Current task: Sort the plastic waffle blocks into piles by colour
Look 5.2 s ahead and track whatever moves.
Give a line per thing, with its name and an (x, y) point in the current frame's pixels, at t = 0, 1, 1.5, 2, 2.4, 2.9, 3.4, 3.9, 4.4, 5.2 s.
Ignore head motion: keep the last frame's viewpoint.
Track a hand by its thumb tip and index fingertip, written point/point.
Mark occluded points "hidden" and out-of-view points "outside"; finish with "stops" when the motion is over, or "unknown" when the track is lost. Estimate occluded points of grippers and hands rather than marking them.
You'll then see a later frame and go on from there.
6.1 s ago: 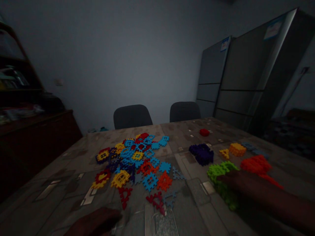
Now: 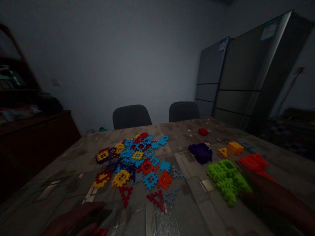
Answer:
green triangular waffle block: hidden outside (125, 230) (138, 221) (139, 220) outside (155, 228) (155, 230) (151, 235) (161, 233)
orange triangular waffle block: (100, 232) (100, 232) (118, 217) (114, 214) stops

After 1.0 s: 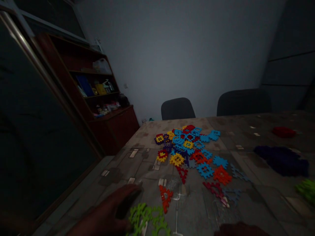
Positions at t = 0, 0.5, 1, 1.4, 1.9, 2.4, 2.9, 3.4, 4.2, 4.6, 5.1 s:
green triangular waffle block: (158, 220) (185, 199) (197, 197) (199, 197) (207, 217) (219, 211) (218, 213) (216, 215) (222, 220) (219, 220) (222, 225)
green triangular waffle block: (140, 216) (173, 215) (185, 206) (185, 210) (186, 209) (187, 209) (188, 208) (190, 210) (187, 208) (186, 205) (209, 211)
green arched waffle block: hidden (180, 229) (194, 227) stops
orange triangular waffle block: (165, 197) (179, 186) (185, 181) stops
left hand: (126, 224)/(137, 189) outside/(178, 208) (180, 193)/(184, 197) (176, 225)/(192, 208) (173, 224)/(188, 201) (176, 216)/(189, 203) (178, 213)/(190, 204) (185, 206)/(191, 209) (172, 220)/(188, 204) (176, 214)/(186, 205) (206, 227)/(209, 212)

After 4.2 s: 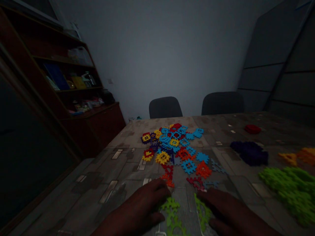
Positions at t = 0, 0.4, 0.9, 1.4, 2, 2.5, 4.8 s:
green triangular waffle block: (170, 206) (170, 202) (191, 205) (196, 208) (196, 209) (196, 205) (166, 200)
left hand: (155, 220)/(172, 202) (160, 214)/(169, 203) (187, 221)/(191, 206) (184, 207)/(197, 200) outside/(196, 201) (187, 231)/(196, 186) (163, 193)/(176, 196)
right hand: (213, 220)/(197, 195) (210, 219)/(192, 189) (210, 194)/(197, 180) (212, 193)/(198, 181) (209, 200)/(196, 194) (207, 196)/(195, 192) (212, 219)/(196, 196)

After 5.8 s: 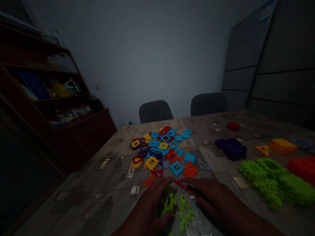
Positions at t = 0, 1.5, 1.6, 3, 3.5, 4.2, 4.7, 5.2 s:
green triangular waffle block: (186, 214) (186, 214) (186, 214) (186, 216) (187, 216) (183, 217) (176, 218) (185, 220)
green triangular waffle block: (170, 203) (179, 205) (183, 203) (186, 207) (187, 207) (187, 202) (183, 207) (188, 212)
left hand: (165, 219)/(172, 181) (178, 222)/(180, 186) (184, 220)/(184, 183) (174, 224)/(178, 216) (176, 221)/(179, 218) (171, 205)/(175, 207) (173, 208)/(178, 196) outside/(190, 202)
right hand: (198, 200)/(183, 186) (197, 193)/(186, 189) (197, 192)/(187, 187) (193, 202)/(181, 192) (194, 203)/(181, 192) (192, 200)/(185, 199) (192, 203)/(188, 206) (191, 202)/(188, 208)

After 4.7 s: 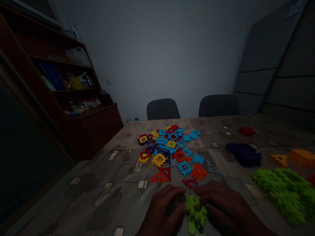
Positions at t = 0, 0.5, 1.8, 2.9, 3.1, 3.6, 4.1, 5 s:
green triangular waffle block: (196, 218) (201, 222) (195, 216) (196, 218) (195, 219) (190, 215) (190, 214) (193, 215)
green triangular waffle block: (194, 207) (198, 213) (203, 188) (192, 207) (192, 208) (189, 205) (189, 204) (192, 210)
left hand: (181, 207)/(187, 196) outside/(198, 203) outside/(197, 190) (179, 225)/(183, 194) (177, 222)/(183, 205) (176, 222)/(186, 213) (177, 220)/(186, 215) (177, 218)/(184, 212)
right hand: (204, 204)/(199, 207) (202, 204)/(199, 209) (205, 184)/(199, 179) (204, 218)/(196, 212) (207, 225)/(195, 217) (201, 218)/(194, 218) (197, 222)/(195, 219) (204, 228)/(189, 201)

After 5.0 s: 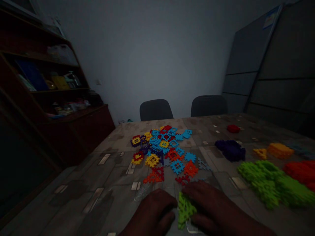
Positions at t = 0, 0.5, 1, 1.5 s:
left hand: (170, 217)/(177, 210) (162, 194)/(167, 194) (173, 226)/(180, 227) (166, 217)/(175, 217)
right hand: (196, 222)/(182, 198) (202, 218)/(177, 191) (199, 216)/(177, 191) (200, 221)/(176, 203)

